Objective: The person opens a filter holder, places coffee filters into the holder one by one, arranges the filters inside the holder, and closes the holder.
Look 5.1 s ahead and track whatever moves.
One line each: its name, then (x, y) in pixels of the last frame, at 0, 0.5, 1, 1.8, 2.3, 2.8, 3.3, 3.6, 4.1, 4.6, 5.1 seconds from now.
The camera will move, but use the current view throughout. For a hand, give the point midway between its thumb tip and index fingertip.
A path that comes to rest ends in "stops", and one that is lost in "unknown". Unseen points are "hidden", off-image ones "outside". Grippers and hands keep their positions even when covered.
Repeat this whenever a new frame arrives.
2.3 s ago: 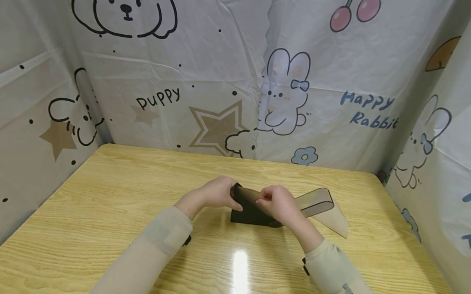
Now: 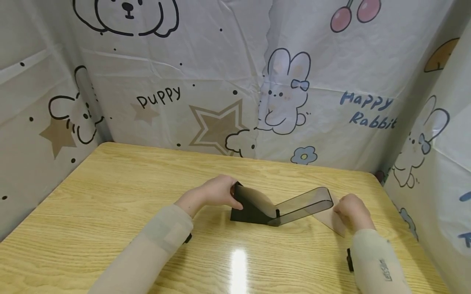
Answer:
brown paper coffee filter: (328, 215) (331, 197) (328, 186) (330, 169) (322, 164) (313, 164) (302, 168) (295, 172) (288, 175) (280, 181) (270, 187)
right hand: (330, 208) (333, 191) (331, 183) (332, 165) (326, 161) (320, 162) (309, 166) (302, 169) (296, 172) (286, 177) (274, 182)

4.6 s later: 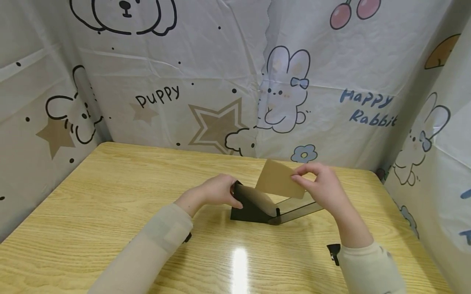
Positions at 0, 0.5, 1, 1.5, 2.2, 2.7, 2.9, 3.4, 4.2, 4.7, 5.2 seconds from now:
brown paper coffee filter: (280, 180) (269, 186) (265, 188) (260, 194) (257, 196) stops
right hand: (285, 176) (273, 181) (268, 184) (261, 189) (257, 194) (256, 196) (256, 197) (255, 198) (255, 200) (256, 200) (295, 188)

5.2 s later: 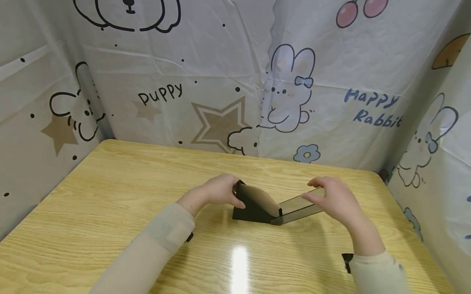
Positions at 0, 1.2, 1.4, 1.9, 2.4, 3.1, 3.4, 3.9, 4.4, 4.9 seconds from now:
right hand: (298, 188) (284, 194) (276, 195) (267, 199) (263, 198) (258, 202) stops

